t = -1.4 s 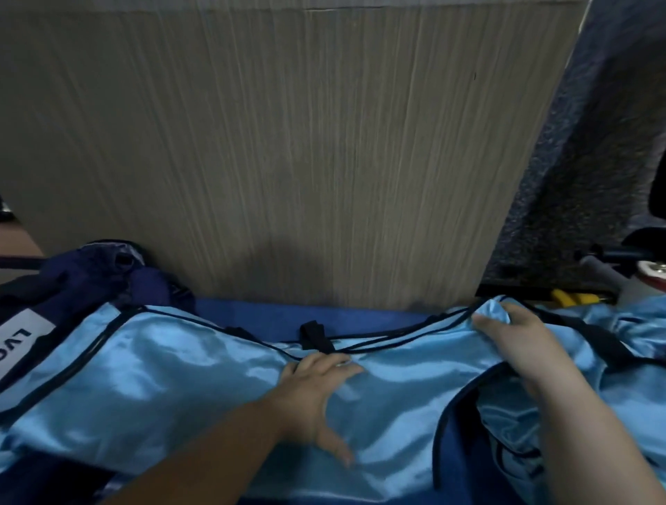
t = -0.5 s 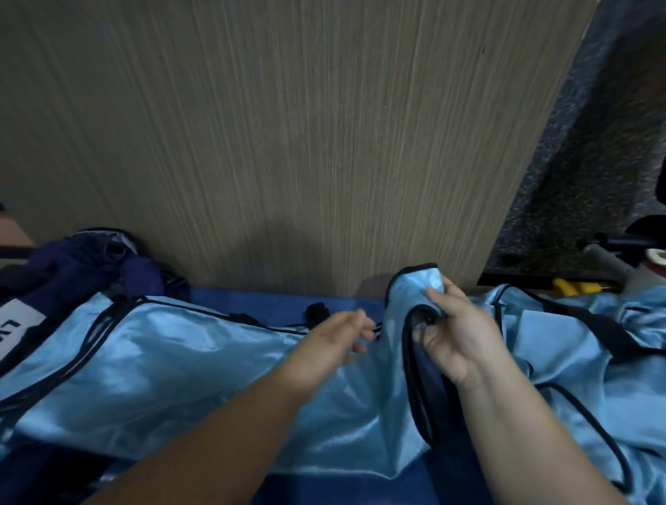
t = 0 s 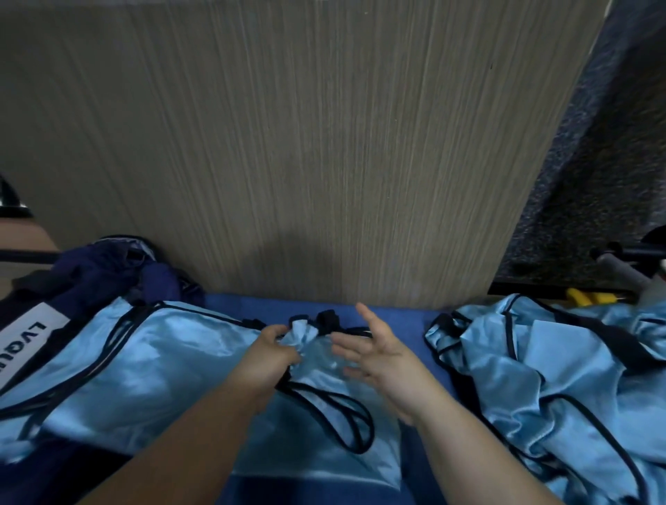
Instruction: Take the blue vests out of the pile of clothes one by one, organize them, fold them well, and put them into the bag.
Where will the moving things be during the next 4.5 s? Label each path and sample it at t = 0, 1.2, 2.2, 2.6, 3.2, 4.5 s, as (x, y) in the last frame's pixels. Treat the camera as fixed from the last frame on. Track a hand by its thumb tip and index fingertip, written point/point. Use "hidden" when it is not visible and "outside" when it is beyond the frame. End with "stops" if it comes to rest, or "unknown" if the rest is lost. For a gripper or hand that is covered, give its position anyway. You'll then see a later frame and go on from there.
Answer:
light blue vest with black trim: (250, 396) (239, 387) (378, 393) (388, 402) (322, 425) (313, 415)
left hand: (301, 358)/(294, 335) (335, 413)/(324, 352) (390, 393)/(391, 359) (338, 329)/(350, 345) (279, 367)/(283, 360) (263, 407)/(278, 400)
right hand: (351, 363)/(352, 303) (355, 372)/(373, 353) (440, 316)/(423, 313) (413, 317)/(399, 310) (314, 381)/(311, 358) (362, 405)/(350, 375)

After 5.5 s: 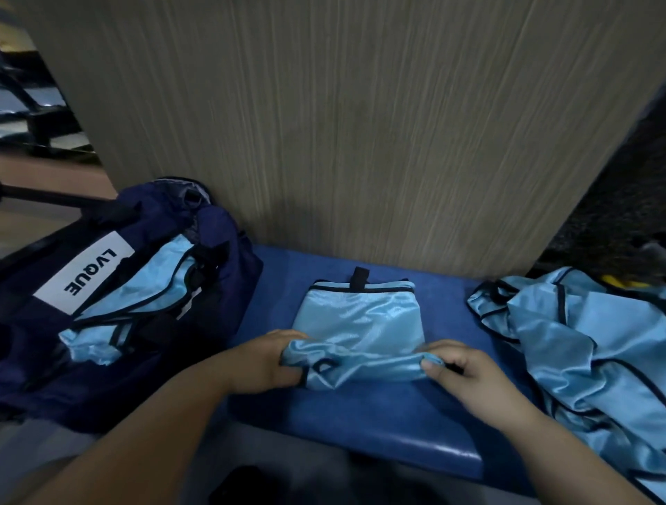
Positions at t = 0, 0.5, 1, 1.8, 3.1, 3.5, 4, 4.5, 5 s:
light blue vest with black trim: (359, 335) (358, 321) (362, 322) (361, 310) (362, 329) (357, 328) (284, 301) (94, 235) (102, 273)
left hand: (323, 387)/(327, 358) (300, 312)/(307, 310) (324, 365)/(328, 347) (303, 319)/(309, 311) (342, 347)/(329, 314) (314, 349)/(323, 318) (250, 304)/(252, 274) (51, 290)/(44, 274) (76, 314)/(90, 298)
right hand: (414, 363)/(418, 371) (414, 320)/(411, 335) (408, 328)/(418, 323) (408, 361)/(400, 320) (407, 342)/(404, 315) (392, 357)/(401, 307) (354, 339)/(345, 315) (187, 224)/(164, 210) (142, 251)/(156, 265)

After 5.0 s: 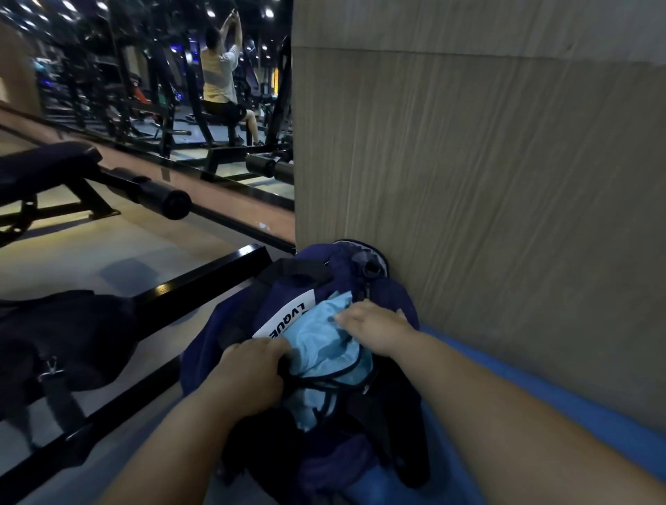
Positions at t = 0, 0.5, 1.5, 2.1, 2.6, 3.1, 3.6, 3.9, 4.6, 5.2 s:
light blue vest with black trim: (317, 335) (331, 328) (348, 323) stops
left hand: (284, 366)/(296, 352) (358, 347)/(340, 330) outside outside (559, 364)/(527, 355) outside/(642, 477) (514, 420)/(529, 417) (627, 484)/(615, 482) (598, 467)/(612, 486) (558, 397)/(585, 384)
right hand: (336, 314)/(337, 327) (390, 362)/(378, 345) outside outside outside outside outside outside outside outside

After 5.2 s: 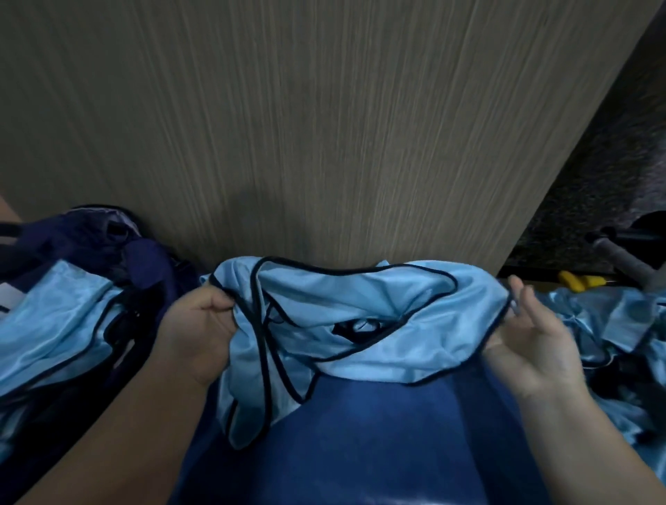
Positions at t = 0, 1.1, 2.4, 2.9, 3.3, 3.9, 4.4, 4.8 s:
light blue vest with black trim: (343, 328) (340, 336) (357, 278) hidden hidden hidden (239, 88) (312, 119)
left hand: (241, 303)/(272, 280) (241, 283)/(244, 246) unknown
right hand: (511, 283)/(496, 271) (493, 300)/(498, 268) unknown

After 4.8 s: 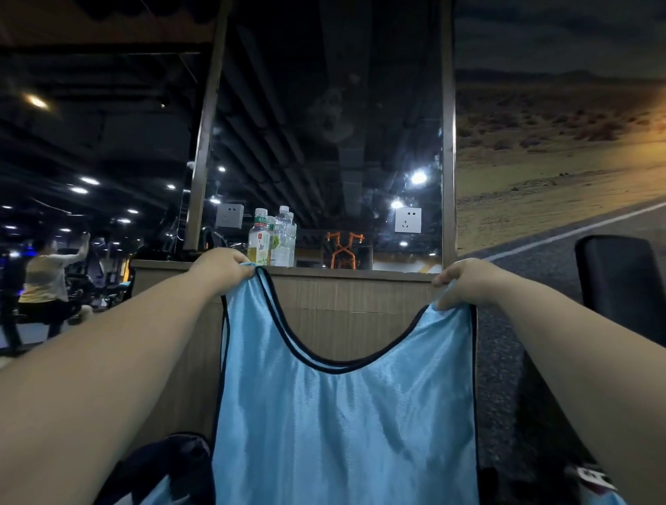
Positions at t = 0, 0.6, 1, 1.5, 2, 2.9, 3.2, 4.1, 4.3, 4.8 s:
light blue vest with black trim: (346, 416) (332, 418) (343, 421) (345, 434) (351, 432) (350, 431) (344, 432) (346, 446) stops
left hand: (255, 265)/(252, 272) (259, 266)/(247, 275) (268, 265)/(259, 276) (269, 278)/(264, 284) (272, 277)/(266, 288) (357, 298)/(353, 301) (362, 289)/(348, 290) (350, 291)/(352, 305) (352, 337)/(354, 319) (330, 398)/(347, 388)
right hand: (435, 308)/(433, 288) (420, 307)/(438, 304) (425, 270)/(434, 288) (422, 314)/(436, 293) (422, 292)/(441, 284) (370, 292)/(363, 288) (373, 283)/(366, 274) (342, 306)/(350, 308) (346, 300)/(354, 302) (381, 289)/(379, 295)

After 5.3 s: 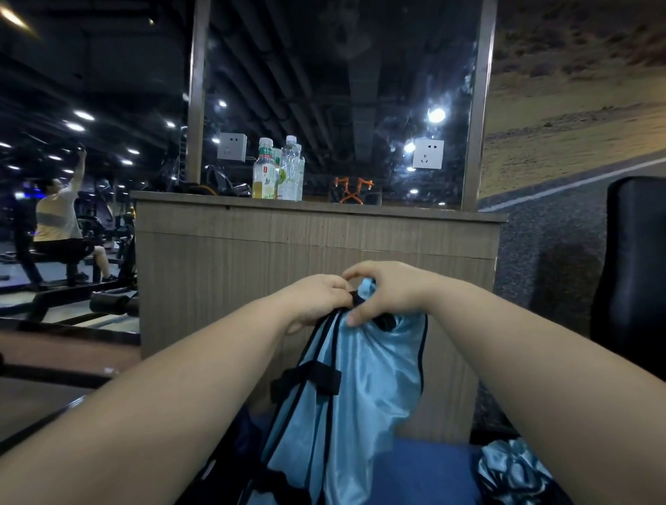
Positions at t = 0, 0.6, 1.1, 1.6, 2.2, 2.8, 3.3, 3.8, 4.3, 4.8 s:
light blue vest with black trim: (349, 390) (373, 410) (357, 421) (357, 413) (364, 422) (348, 395) (362, 413) (349, 406) (361, 411) (367, 408)
left hand: (353, 304)/(359, 305) (351, 331)/(356, 323) (349, 349)/(356, 344) (353, 341)/(358, 339) (353, 342)/(352, 316) (356, 326)/(359, 308) (354, 348)/(363, 327) (372, 344)/(362, 328) (363, 332)/(368, 328) (349, 354)/(356, 343)
right hand: (348, 318)/(338, 280) (355, 317)/(362, 306) (365, 298)/(400, 298) (352, 334)/(336, 303) (354, 333)/(374, 329) (356, 313)/(361, 303) (375, 319)/(364, 314) (373, 316)/(365, 308) (376, 334)/(374, 316) (374, 338)/(371, 323)

